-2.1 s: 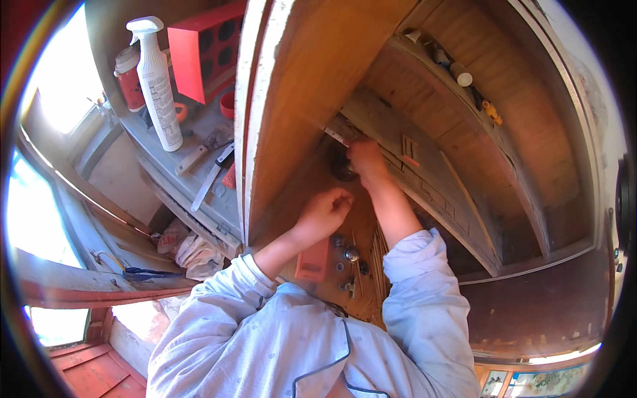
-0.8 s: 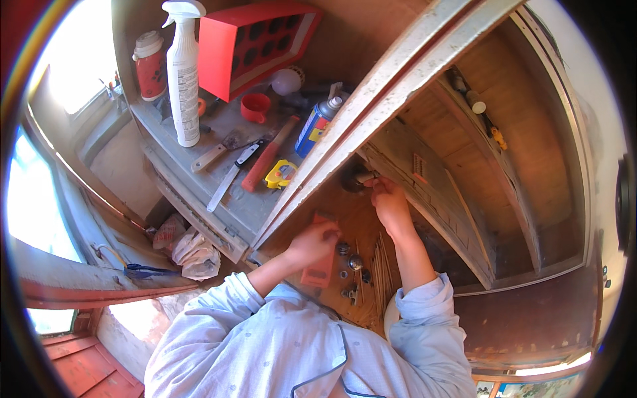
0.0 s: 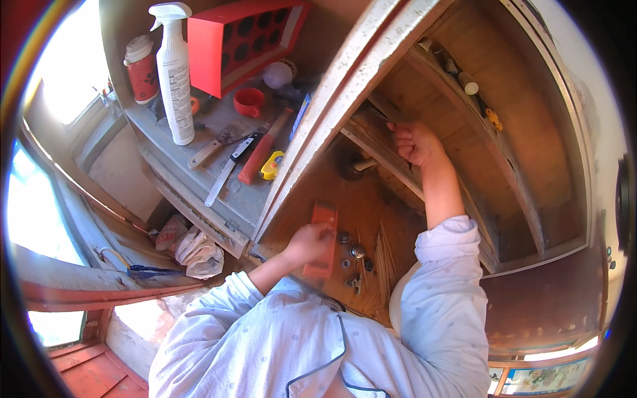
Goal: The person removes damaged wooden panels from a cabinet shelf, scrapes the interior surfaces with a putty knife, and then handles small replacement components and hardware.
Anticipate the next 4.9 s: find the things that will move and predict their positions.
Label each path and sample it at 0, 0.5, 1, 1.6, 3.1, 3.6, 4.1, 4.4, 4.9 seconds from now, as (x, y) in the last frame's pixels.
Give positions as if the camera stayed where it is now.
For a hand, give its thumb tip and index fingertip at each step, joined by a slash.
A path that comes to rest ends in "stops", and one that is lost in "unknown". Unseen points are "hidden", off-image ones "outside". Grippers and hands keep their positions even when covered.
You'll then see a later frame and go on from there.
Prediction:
long gray veneer panel with wood strips: (433, 167) (433, 167) (433, 167) (433, 167) (433, 167) (480, 190) (476, 188) (475, 189) (473, 194)
thin metal scraping tool: (382, 117) (389, 132) (433, 166) (425, 197) (436, 183) (443, 179) (443, 177) (444, 179) (442, 189)
left hand: (329, 236)/(331, 235) (359, 179)/(359, 169) (382, 139)/(387, 130) (385, 153)/(387, 135) (401, 134)/(401, 131) (414, 173)/(432, 151) (417, 173)/(441, 158) (421, 173)/(446, 154) (420, 167)/(443, 159)
right hand: (398, 124)/(389, 126) (404, 146)/(396, 142) (444, 177)/(434, 182) (433, 212)/(425, 216) (439, 197)/(433, 197) (448, 187)/(441, 192) (448, 187)/(440, 189) (448, 190)/(440, 190) (446, 203)/(440, 203)

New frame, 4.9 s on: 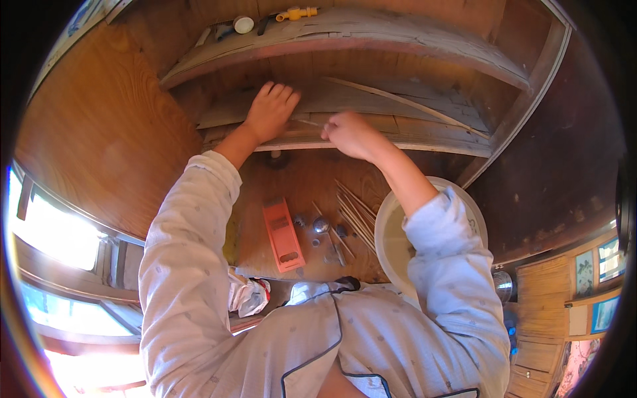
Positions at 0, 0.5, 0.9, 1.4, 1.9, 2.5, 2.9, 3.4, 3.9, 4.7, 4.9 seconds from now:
long gray veneer panel with wood strips: (338, 99) (338, 99) (342, 101) (349, 93) (352, 98) (362, 96) (346, 94) (333, 98) (325, 98) (321, 110) (332, 106)
thin metal scraping tool: (313, 123) (337, 120) (336, 134) (379, 117) (447, 156) (484, 159) (400, 228) (331, 202) hidden hidden hidden
left hand: (289, 121)/(298, 95) (283, 116)/(290, 101) (288, 111)/(288, 110) (278, 103)/(282, 99) (279, 106)/(282, 101) (277, 90)/(282, 86) (279, 98)/(284, 93) (286, 110)/(284, 109) (297, 118)/(297, 115) (287, 121)/(285, 121) (293, 113)/(292, 103)
right hand: (326, 132)/(328, 136) (336, 130)/(336, 133) (345, 144)/(345, 148) (387, 123)/(383, 128) (446, 170)/(445, 165) (483, 164)/(482, 166) (407, 233)/(401, 231) (339, 211)/(340, 201) (309, 91)/(307, 90) (287, 103)/(293, 102) (305, 90)/(306, 90)

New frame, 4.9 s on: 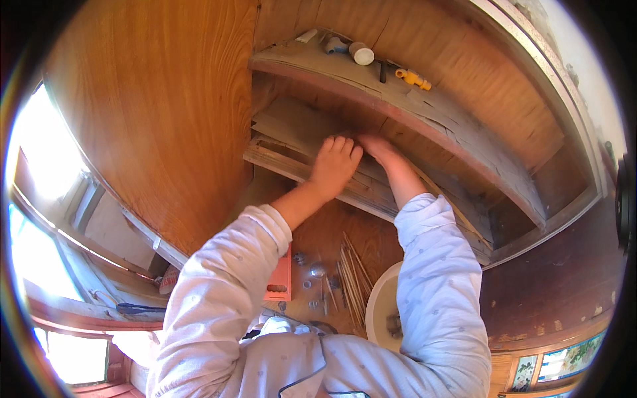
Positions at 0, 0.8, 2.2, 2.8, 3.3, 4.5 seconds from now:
long gray veneer panel with wood strips: (370, 164) (379, 153) (357, 137) (361, 139) (382, 153) (346, 243)
small grater blade insert: hidden (304, 263) (301, 276) stops
left hand: (349, 163)/(352, 154) (318, 129)/(321, 128) (275, 120)/(284, 125) (274, 93)/(289, 112) (278, 119)/(278, 121) (216, 242)/(220, 235)
right hand: (355, 139)/(354, 139) (312, 257)/(311, 252) (357, 143)/(360, 140) (355, 146)/(358, 147) (353, 163)/(352, 161) (328, 287)/(324, 274)

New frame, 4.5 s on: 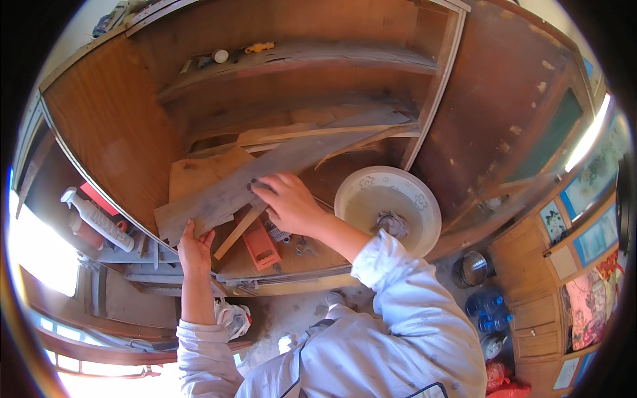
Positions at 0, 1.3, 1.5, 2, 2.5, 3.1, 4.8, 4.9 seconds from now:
long gray veneer panel with wood strips: (274, 169) (265, 269) (256, 342) outside outside outside hidden hidden
left hand: (190, 221)/(192, 218) (218, 359)/(210, 349) outside outside outside outside outside outside
right hand: (272, 203)/(262, 193) (334, 172)/(325, 172) (320, 222)/(308, 221) (266, 382)/(263, 374) outside outside (338, 296)/(335, 293) (344, 284)/(341, 280)

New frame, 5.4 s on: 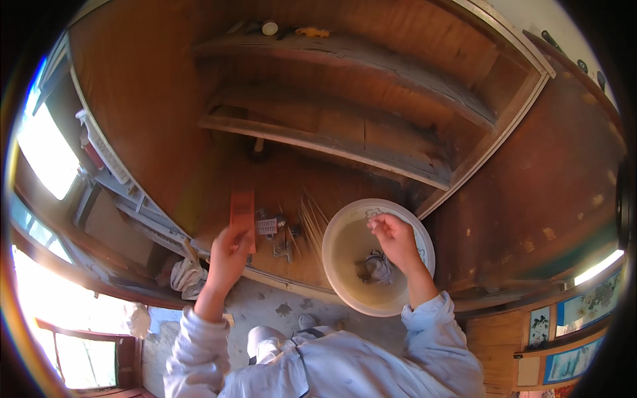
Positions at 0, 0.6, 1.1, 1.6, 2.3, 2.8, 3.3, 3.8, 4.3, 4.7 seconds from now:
rectangular tan veneer piece: (343, 129) (343, 129) (349, 93) (319, 120) (205, 290) (233, 384) stops
rectangular tan veneer piece: hidden (380, 123) (380, 123) (380, 123) (380, 123) (380, 123) (380, 123) (380, 123) (400, 126) (398, 123)
left hand: (250, 235)/(251, 232) (331, 116)/(325, 117) (330, 88)/(330, 91) (307, 103)/(306, 106) (191, 302)/(196, 303) outside (231, 236)/(237, 237) (368, 132)/(361, 132) (378, 123)/(374, 124) (374, 121)/(371, 121)
right hand: (375, 224)/(373, 221) (388, 230)/(388, 227) (405, 155)/(392, 161) (392, 152)/(385, 152) (370, 172)/(367, 172) (379, 173)/(376, 172) (390, 194)/(387, 194) (405, 226)/(401, 226) (419, 187)/(414, 186) (427, 156)/(423, 160)

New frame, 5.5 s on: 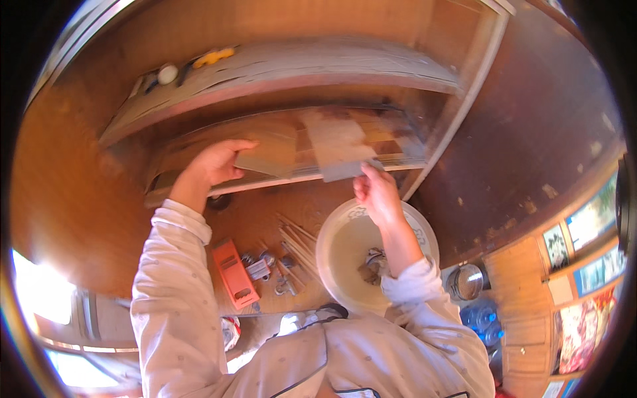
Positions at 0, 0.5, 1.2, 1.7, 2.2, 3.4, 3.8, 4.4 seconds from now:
rectangular tan veneer piece: (269, 149) (255, 194) (243, 306) outside outside hidden hidden hidden
stained veneer piece with gray edge: (338, 144) (303, 189) (274, 282) outside outside hidden hidden hidden
left hand: (252, 141)/(255, 146) (275, 222)/(279, 231) (275, 313)/(284, 303) outside outside (394, 133)/(384, 135) (390, 131)/(383, 131) (396, 129)/(394, 132)
right hand: (364, 164)/(360, 177) (343, 228)/(342, 250) (353, 259)/(349, 277) (276, 344)/(279, 347) (258, 382)/(261, 383) (420, 248)/(416, 250) (421, 241)/(417, 244) (417, 157)/(406, 159)

